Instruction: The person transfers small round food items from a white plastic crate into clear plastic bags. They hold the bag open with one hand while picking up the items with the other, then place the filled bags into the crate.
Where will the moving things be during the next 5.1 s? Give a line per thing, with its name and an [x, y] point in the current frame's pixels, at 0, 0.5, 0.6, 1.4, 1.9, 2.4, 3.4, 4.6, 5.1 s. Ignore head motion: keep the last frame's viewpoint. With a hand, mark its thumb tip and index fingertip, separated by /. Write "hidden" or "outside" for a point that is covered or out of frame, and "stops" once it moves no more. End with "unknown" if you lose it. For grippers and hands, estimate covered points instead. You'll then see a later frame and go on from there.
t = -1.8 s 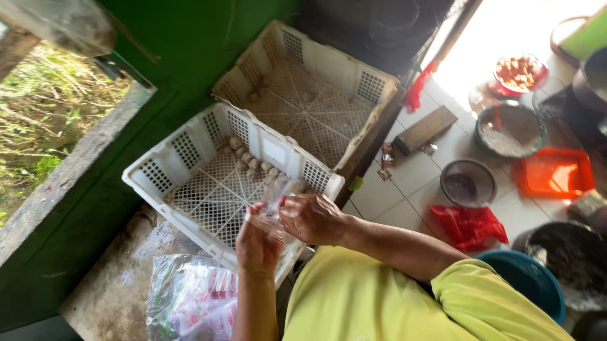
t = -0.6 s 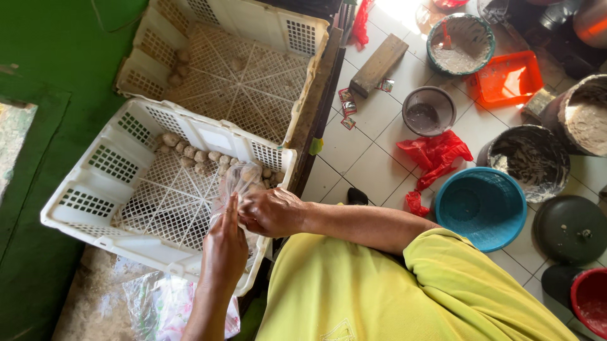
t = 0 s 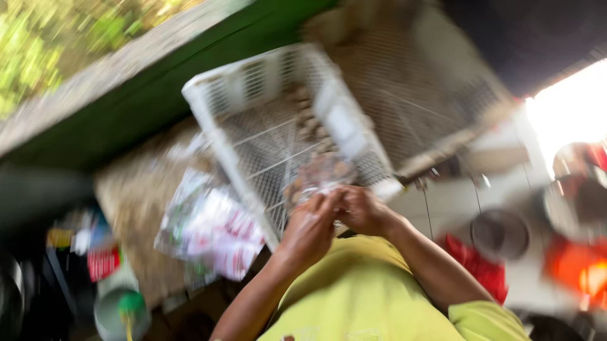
clear plastic bag of round brown food balls: [320, 180] [295, 201] [291, 205] [287, 206] [292, 203] [300, 191] [311, 186] [294, 193] [299, 194]
left hand: [325, 219]/[338, 187] [335, 200]/[324, 175] [331, 195]/[320, 176] [330, 195]/[317, 192] [316, 197]/[302, 188] [299, 208]/[291, 205] [307, 199]/[299, 186] [311, 203]/[289, 184] [313, 210]/[287, 195]
right hand: [331, 210]/[331, 204] [340, 181]/[344, 187] [338, 182]/[344, 190] [333, 177]/[338, 184] [339, 164]/[342, 172] [343, 164]/[348, 171] [343, 171]/[348, 176] [348, 168]/[352, 168] [357, 163]/[361, 166]

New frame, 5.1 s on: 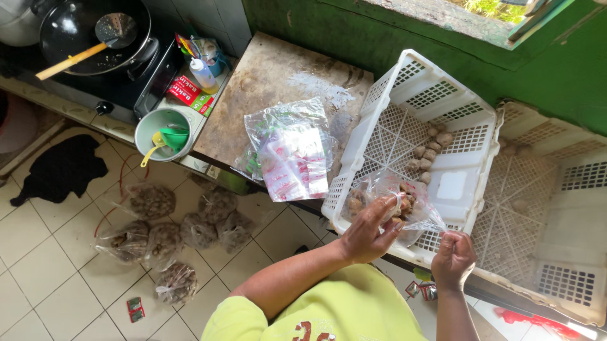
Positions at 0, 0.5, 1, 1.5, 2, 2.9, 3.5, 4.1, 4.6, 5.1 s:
clear plastic bag of round brown food balls: [389, 205] [389, 201] [394, 204] [392, 206] [410, 207] [394, 211] stops
left hand: [399, 226]/[398, 197] [412, 237]/[435, 218] [433, 242]/[438, 235] [428, 238]/[433, 231] [419, 217]/[417, 193] [408, 234]/[408, 214] [412, 244]/[410, 223] [407, 247]/[408, 227] [421, 252]/[430, 228] [431, 255]/[443, 228]
right hand: [448, 234]/[445, 238] [433, 240]/[433, 241] [436, 242]/[436, 243] [439, 250]/[440, 251] [467, 230]/[462, 226] [427, 240]/[442, 232] [445, 236]/[451, 227] [440, 228]/[450, 227] [434, 229]/[442, 225] [434, 229]/[442, 225]

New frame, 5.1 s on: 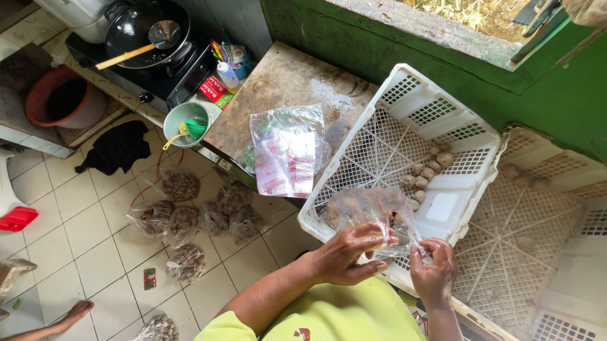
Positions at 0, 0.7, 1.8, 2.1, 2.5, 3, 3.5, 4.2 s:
clear plastic bag of round brown food balls: [368, 216] [373, 214] [389, 210] [396, 206] [371, 220] stops
left hand: [384, 266]/[398, 240] [385, 261]/[398, 230] [381, 213]/[389, 178] [372, 226]/[382, 184] [362, 245]/[369, 220] [362, 244]/[370, 222] [356, 245]/[364, 233] [356, 241]/[365, 228]
right hand: [414, 247]/[423, 244] [414, 251]/[422, 240] [429, 219]/[424, 211] [460, 218]/[472, 195] [387, 266]/[397, 247] [384, 263]/[387, 247] [383, 262]/[386, 247] [381, 267]/[384, 251]

